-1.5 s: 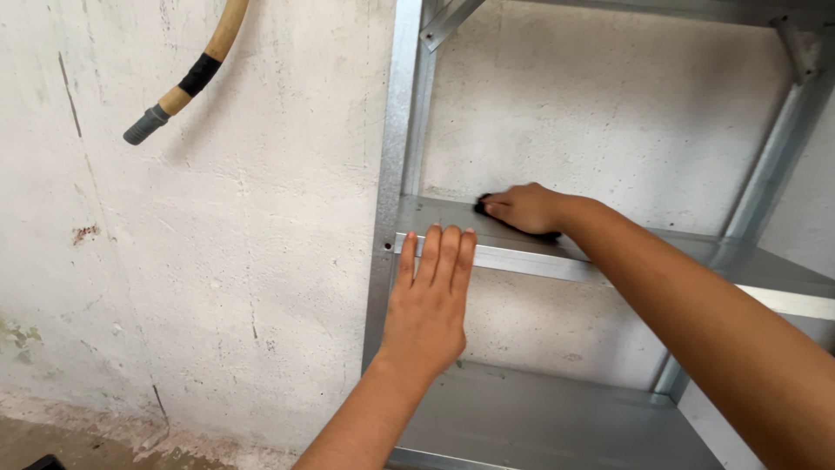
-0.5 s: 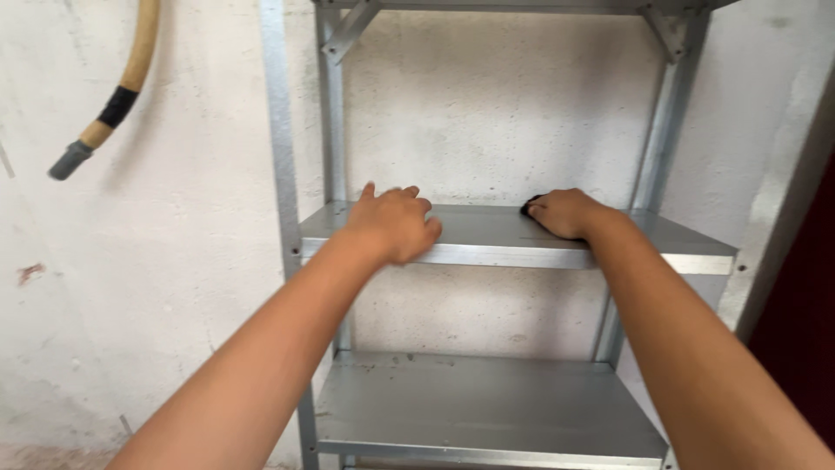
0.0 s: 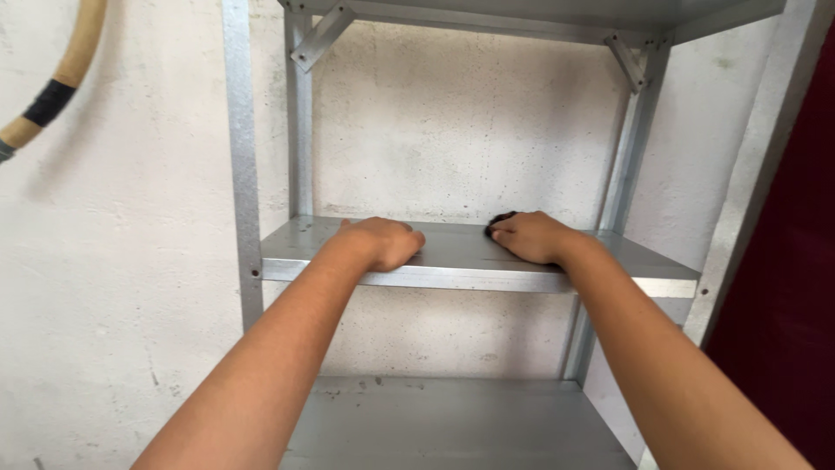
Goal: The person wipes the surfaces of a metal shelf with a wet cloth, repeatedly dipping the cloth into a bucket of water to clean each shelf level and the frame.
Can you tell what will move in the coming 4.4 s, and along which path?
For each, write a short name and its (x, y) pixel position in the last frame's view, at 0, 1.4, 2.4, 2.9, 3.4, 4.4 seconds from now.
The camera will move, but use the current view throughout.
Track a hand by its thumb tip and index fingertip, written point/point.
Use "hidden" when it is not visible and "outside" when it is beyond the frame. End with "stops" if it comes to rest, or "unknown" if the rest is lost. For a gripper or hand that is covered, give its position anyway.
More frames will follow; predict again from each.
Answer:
dark brown patterned cloth: (506, 228) (654, 264) (633, 253) (591, 253) (506, 243) (663, 278)
left hand: (414, 238)/(410, 248) (417, 241)/(408, 254) (402, 253)/(405, 262) (399, 256)/(404, 262) (402, 252)/(402, 259) (406, 253)/(404, 256)
right hand: (493, 233)/(490, 236) (627, 251)/(647, 275) (587, 237)/(606, 244) (537, 231)/(548, 236) (479, 237)/(477, 235) (622, 255)/(649, 263)

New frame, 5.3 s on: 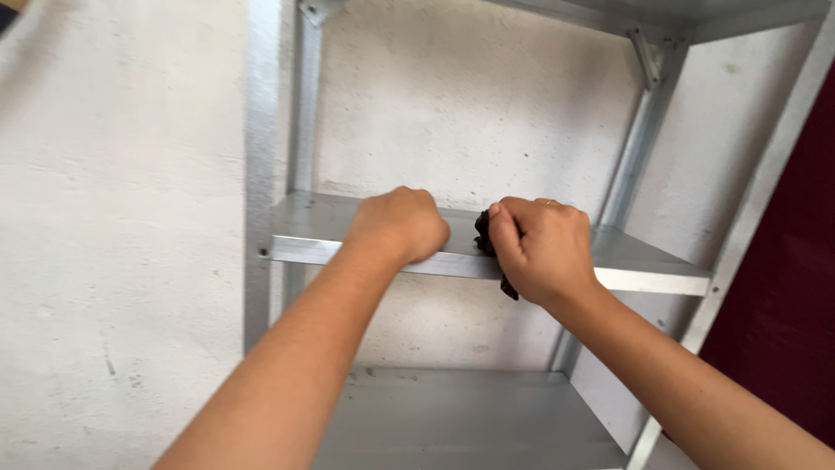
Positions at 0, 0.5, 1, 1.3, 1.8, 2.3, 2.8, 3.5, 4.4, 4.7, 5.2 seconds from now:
dark brown patterned cloth: (493, 245) (526, 232) (498, 236) (555, 229) (585, 240) (443, 228) (506, 238) (492, 272) (276, 211) (300, 212) (311, 210)
left hand: (426, 231)/(419, 237) (422, 235)/(418, 239) (422, 233)/(415, 238) (419, 229)/(415, 232) (426, 224)/(423, 183) (417, 199)/(403, 141) (408, 195)/(406, 185) (207, 331)/(221, 220) (211, 367)/(147, 224) (264, 335)/(201, 227) (238, 307)/(211, 238)
right hand: (508, 203)/(503, 234) (539, 190)/(548, 193) (510, 233)/(483, 222) (561, 228)/(548, 222) (544, 218)/(556, 225) (444, 248)/(439, 231) (521, 265)/(512, 238) (513, 297)/(495, 262) (277, 283)/(232, 270) (305, 271)/(244, 258) (320, 252)/(261, 234)

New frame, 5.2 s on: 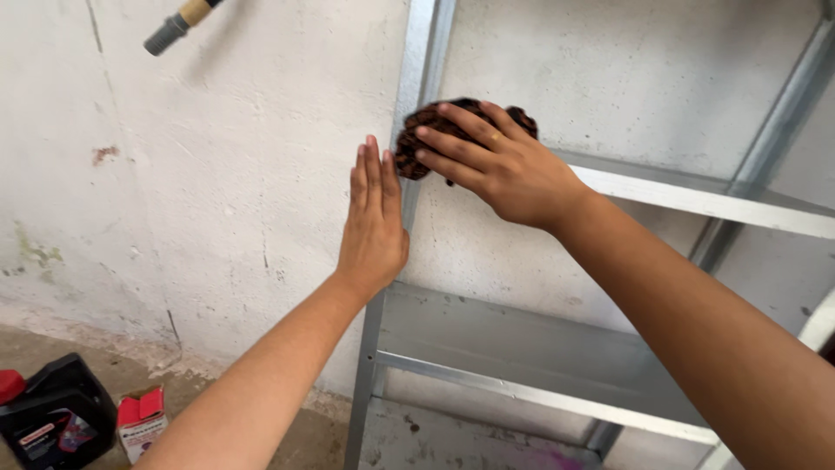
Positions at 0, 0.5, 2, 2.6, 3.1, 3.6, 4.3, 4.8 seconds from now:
dark brown patterned cloth: (459, 136) (531, 153) (734, 200) (817, 227) (810, 232) (824, 252) outside outside
left hand: (385, 216)/(382, 152) (385, 221)/(385, 156) (529, 195)/(507, 116) (526, 197)/(507, 117) (533, 199)/(515, 123) (576, 203)/(558, 115) (773, 188)/(742, 123) (739, 185)/(727, 164)
right hand: (460, 173)/(419, 152) (533, 187)/(489, 167) (729, 237)/(682, 211) outside/(780, 228) (821, 268)/(777, 231) outside/(795, 255) outside outside

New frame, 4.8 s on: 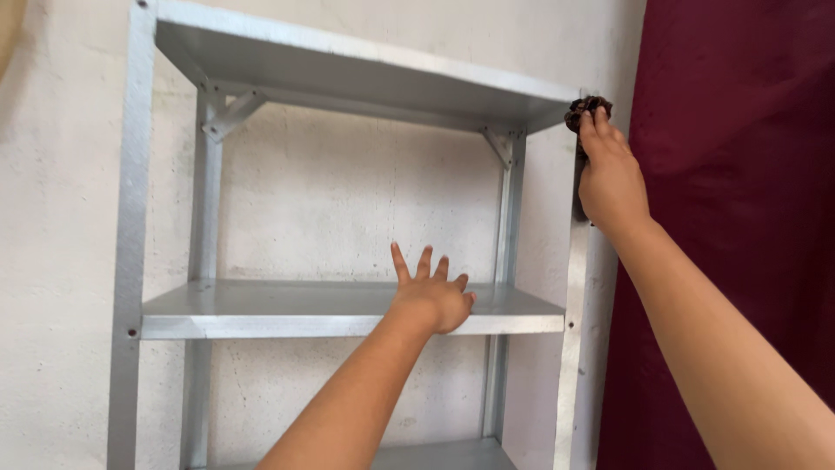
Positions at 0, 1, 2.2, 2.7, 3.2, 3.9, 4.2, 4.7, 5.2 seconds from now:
dark brown patterned cloth: (587, 117) (575, 261) (570, 361) (564, 383) (311, 297) (82, 208) (114, 99) (17, 76) (131, 2)
right hand: (599, 158)/(586, 113) (585, 299)/(573, 256) (598, 399)/(570, 358) (590, 352)/(563, 325) (376, 286)/(367, 257) (89, 158)/(36, 73) (122, 30)/outside (13, 154)/outside (146, 40)/outside

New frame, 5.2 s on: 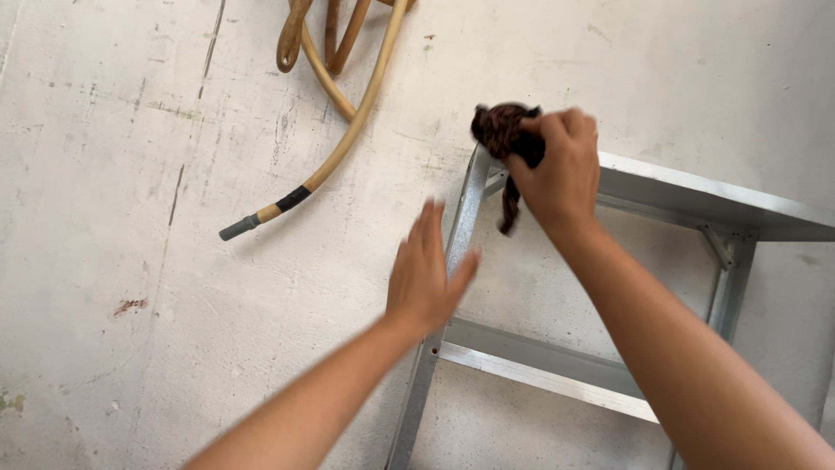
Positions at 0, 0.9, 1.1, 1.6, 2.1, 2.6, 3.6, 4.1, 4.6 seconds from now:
dark brown patterned cloth: (509, 137) (494, 115) (483, 125) (466, 190) (447, 279) (463, 316) (711, 305) (695, 277) (601, 262)
left hand: (479, 248)/(434, 200) (435, 358)/(418, 298) (421, 367)/(417, 297) (417, 369)/(418, 300) (425, 365)/(412, 302) (416, 367)/(419, 301) (496, 369)/(499, 291) (469, 322)/(477, 263) (440, 307)/(459, 257)
right hand: (505, 158)/(521, 131) (498, 126)/(486, 106) (484, 144)/(476, 130) (465, 214)/(453, 195) (453, 310)/(432, 287) (475, 360)/(448, 338) (751, 310)/(718, 282) (713, 277)/(714, 253) (609, 264)/(607, 243)

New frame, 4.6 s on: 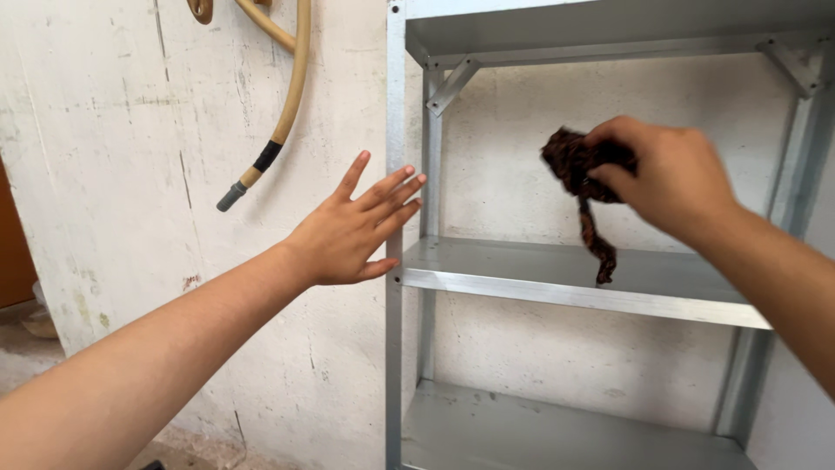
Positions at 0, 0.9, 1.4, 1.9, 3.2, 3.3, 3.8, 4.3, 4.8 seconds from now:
dark brown patterned cloth: (584, 170) (422, 261) (568, 262) (552, 245) (756, 296) (743, 291) (677, 273) (777, 290) (796, 302)
left hand: (400, 261)/(415, 202) (410, 274)/(404, 220) (407, 271)/(405, 221) (453, 284)/(437, 275) (473, 283)/(449, 288) (510, 274)/(485, 277) (642, 283)/(580, 310) (645, 280)/(582, 309) (609, 282)/(585, 298)
right hand: (594, 171)/(591, 143) (432, 276)/(416, 269) (552, 255)/(551, 261) (547, 217)/(531, 213) (759, 285)/(745, 281) (736, 267)/(726, 263) (695, 278)/(681, 279) (803, 296)/(782, 288) outside/(805, 301)

